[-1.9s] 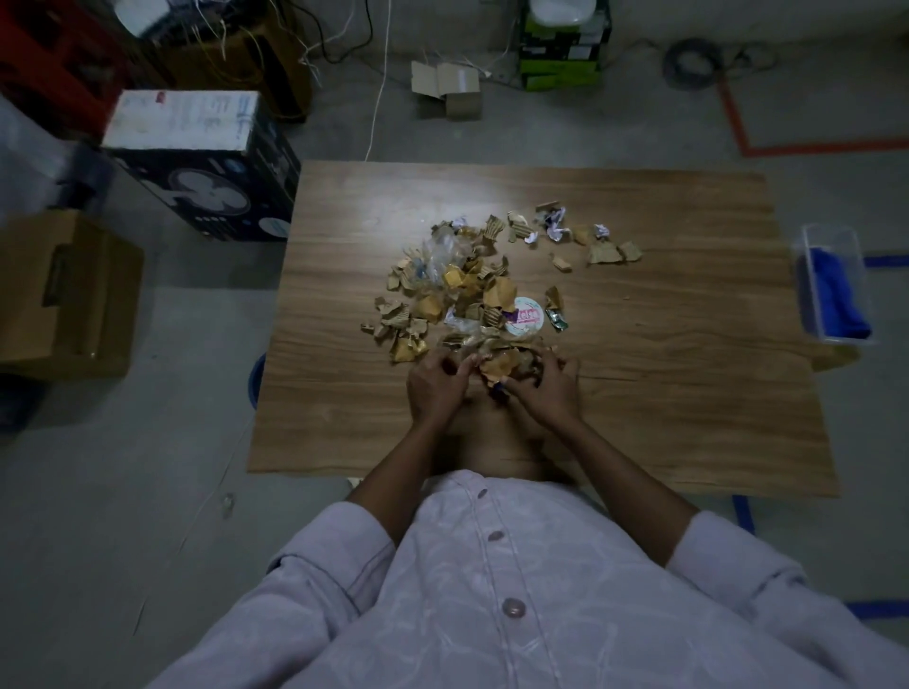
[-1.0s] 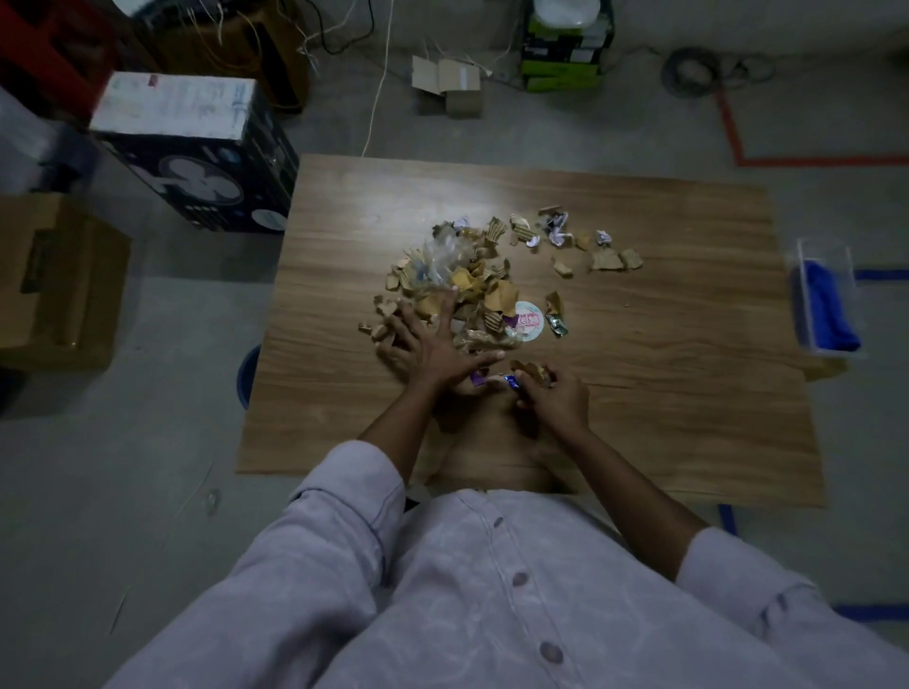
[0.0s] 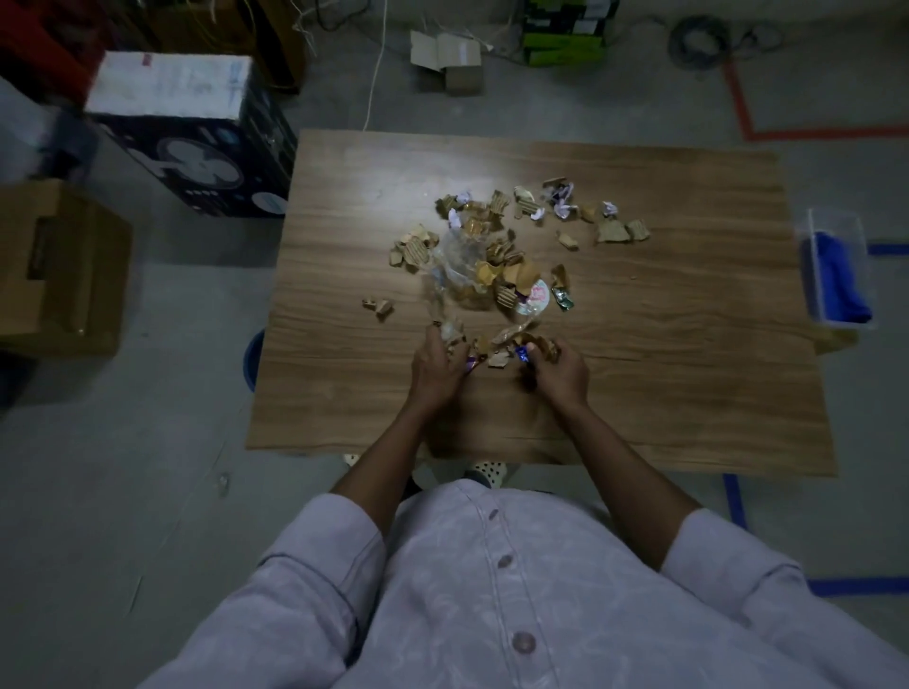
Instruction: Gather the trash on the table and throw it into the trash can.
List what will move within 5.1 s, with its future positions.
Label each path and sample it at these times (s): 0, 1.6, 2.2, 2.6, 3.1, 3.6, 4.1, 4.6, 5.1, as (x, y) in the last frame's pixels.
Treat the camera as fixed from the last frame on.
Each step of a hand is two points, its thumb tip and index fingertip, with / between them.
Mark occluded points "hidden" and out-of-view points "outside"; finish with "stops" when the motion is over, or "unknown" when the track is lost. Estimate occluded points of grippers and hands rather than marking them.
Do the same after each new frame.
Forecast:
handful of cardboard scraps and wrappers: (490, 348) (412, 360) (404, 347) (409, 320) (484, 339) (446, 308) (450, 349) (470, 350) (435, 322)
left hand: (460, 345)/(447, 344) (373, 348)/(384, 375) (381, 340)/(355, 324) (398, 315)/(369, 271) (394, 317)/(381, 313) (395, 350)/(407, 369) (363, 303)/(355, 280) (379, 313)/(372, 300) (426, 290)/(449, 298)
right hand: (529, 346)/(534, 348) (427, 340)/(417, 318) (403, 349)/(417, 339) (415, 317)/(430, 320) (480, 318)/(474, 341) (429, 298)/(440, 303) (435, 353)/(454, 344) (456, 330)/(469, 340) (438, 277)/(436, 275)

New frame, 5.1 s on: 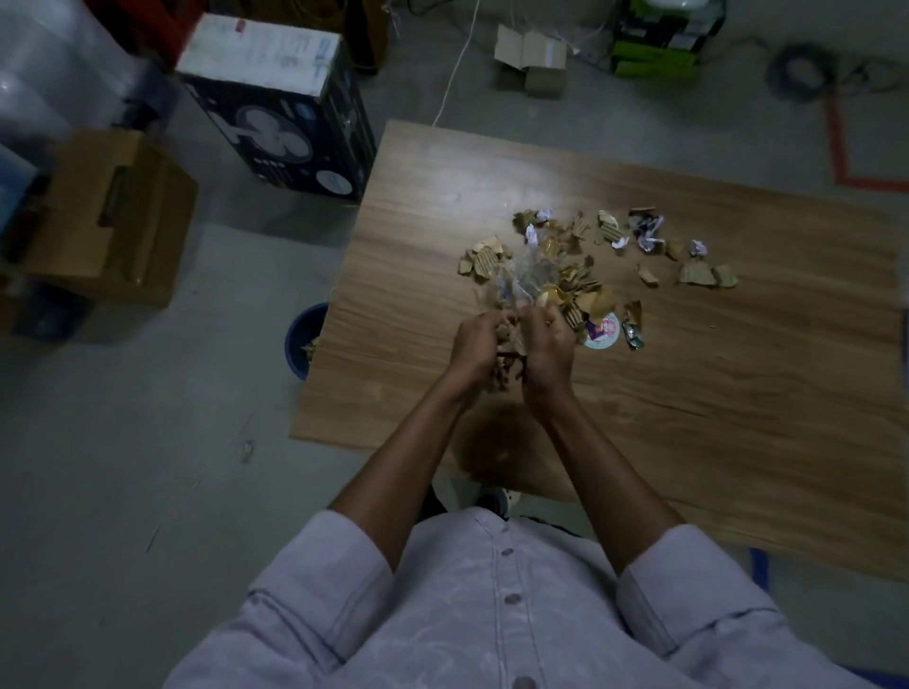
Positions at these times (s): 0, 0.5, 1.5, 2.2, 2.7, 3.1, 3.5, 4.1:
handful of cardboard scraps and wrappers: (507, 348) (532, 329) (558, 340) (332, 338) (243, 318) (295, 335) stops
left hand: (503, 313)/(525, 325) (526, 294)/(561, 295) (507, 313)/(550, 309) (318, 322)/(344, 315) (225, 299)/(252, 297) (277, 325)/(297, 328) (277, 323)/(294, 334) (271, 262)/(286, 264)
right hand: (520, 304)/(516, 300) (529, 308)/(527, 286) (577, 300)/(561, 306) (321, 311)/(320, 342) (232, 284)/(231, 311) (292, 316)/(292, 322) (324, 309)/(318, 320) (304, 246)/(289, 256)

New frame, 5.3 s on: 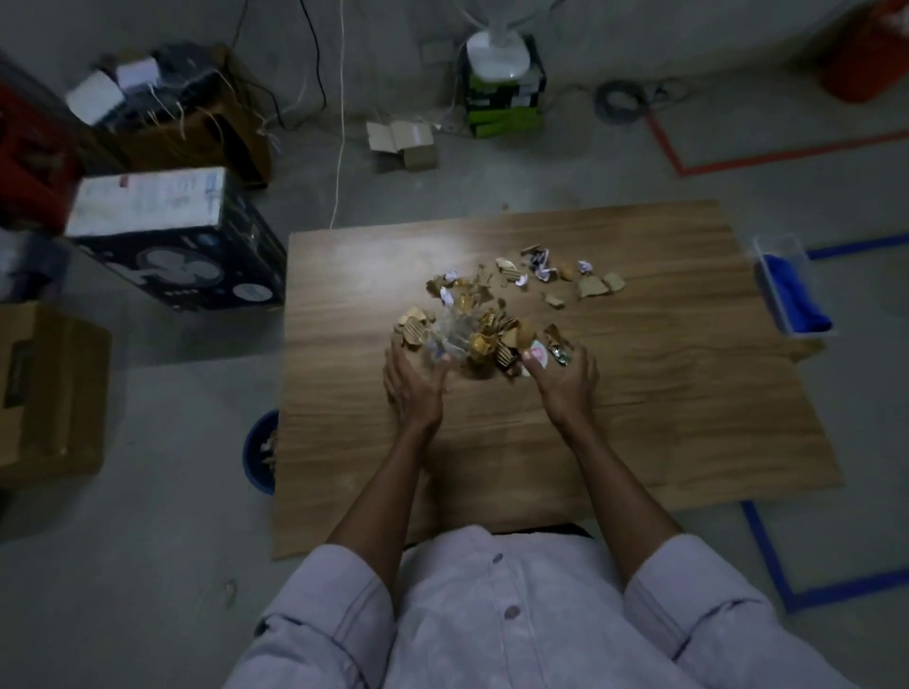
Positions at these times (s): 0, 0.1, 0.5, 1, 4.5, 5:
bunch of clear plastic and cardboard scraps: (476, 337) (476, 337) (478, 334) (459, 339) (190, 486) (241, 458)
left hand: (450, 356)/(397, 339) (435, 344)/(392, 332) (447, 305)/(433, 295) (442, 345)/(434, 306) (148, 468)/(150, 456) unknown
right hand: (523, 358)/(559, 343) (521, 353)/(568, 331) (479, 342)/(519, 296) (447, 346)/(456, 305) unknown

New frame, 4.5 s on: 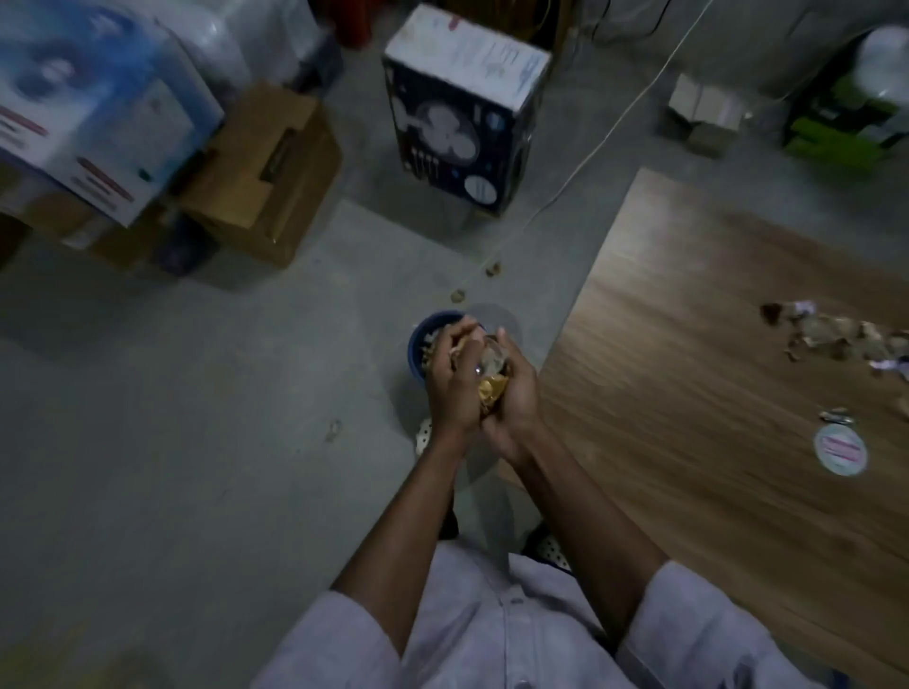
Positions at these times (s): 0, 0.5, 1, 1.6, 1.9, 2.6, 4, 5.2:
bunch of clear plastic and cardboard scraps: (484, 372) (459, 354) (447, 345) stops
bunch of crumpled paper and cardboard scraps: (852, 341) (852, 341) (852, 341) (852, 341) (852, 341) (852, 341) (850, 355) (810, 356)

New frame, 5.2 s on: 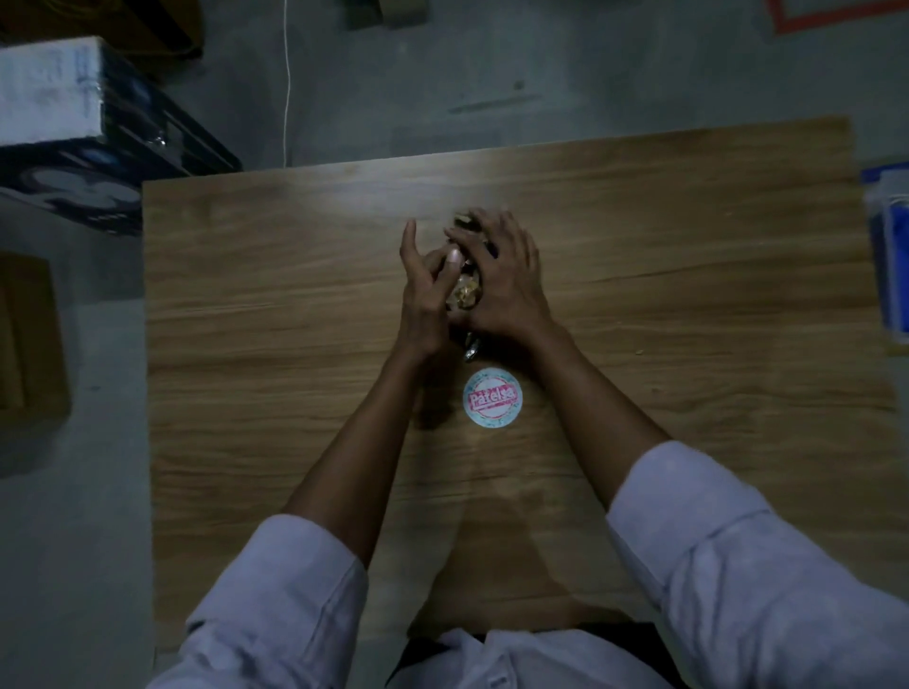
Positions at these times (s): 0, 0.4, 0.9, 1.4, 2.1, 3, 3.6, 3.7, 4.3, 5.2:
bunch of crumpled paper and cardboard scraps: (467, 281) (449, 300) (582, 293) (573, 315) (556, 354) (411, 674) outside outside (47, 512) (225, 422)
left hand: (457, 255)/(413, 225) (422, 314)/(414, 308) (497, 348)/(471, 305) (483, 299)/(444, 260) (504, 313)/(504, 335) (336, 649)/outside outside outside (21, 515)/(57, 494) (199, 422)/(219, 415)
right hand: (441, 309)/(456, 230) (455, 283)/(460, 270) (577, 252)/(563, 283) (561, 288)/(554, 311) (547, 334)/(538, 356) (395, 619)/outside outside outside (11, 501)/(10, 505) (215, 400)/(229, 412)

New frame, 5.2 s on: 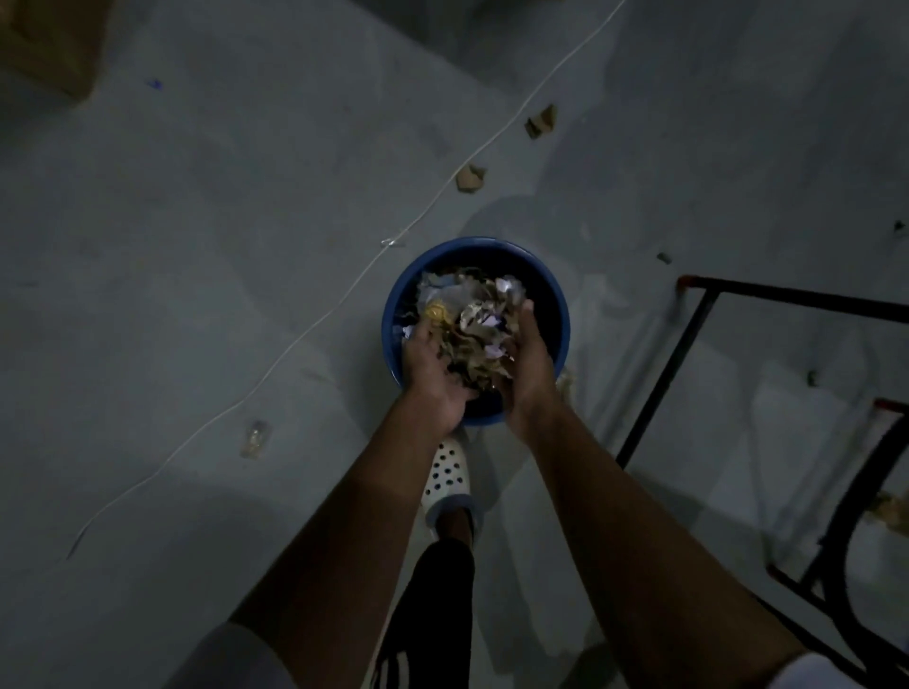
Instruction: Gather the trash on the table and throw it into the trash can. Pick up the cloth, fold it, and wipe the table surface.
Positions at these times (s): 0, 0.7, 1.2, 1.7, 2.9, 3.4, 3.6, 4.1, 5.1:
bunch of crumpled paper and cardboard scraps: (479, 338) (508, 398) (508, 398) hidden hidden hidden hidden hidden hidden
left hand: (439, 313)/(473, 319) outside/(675, 511) unknown

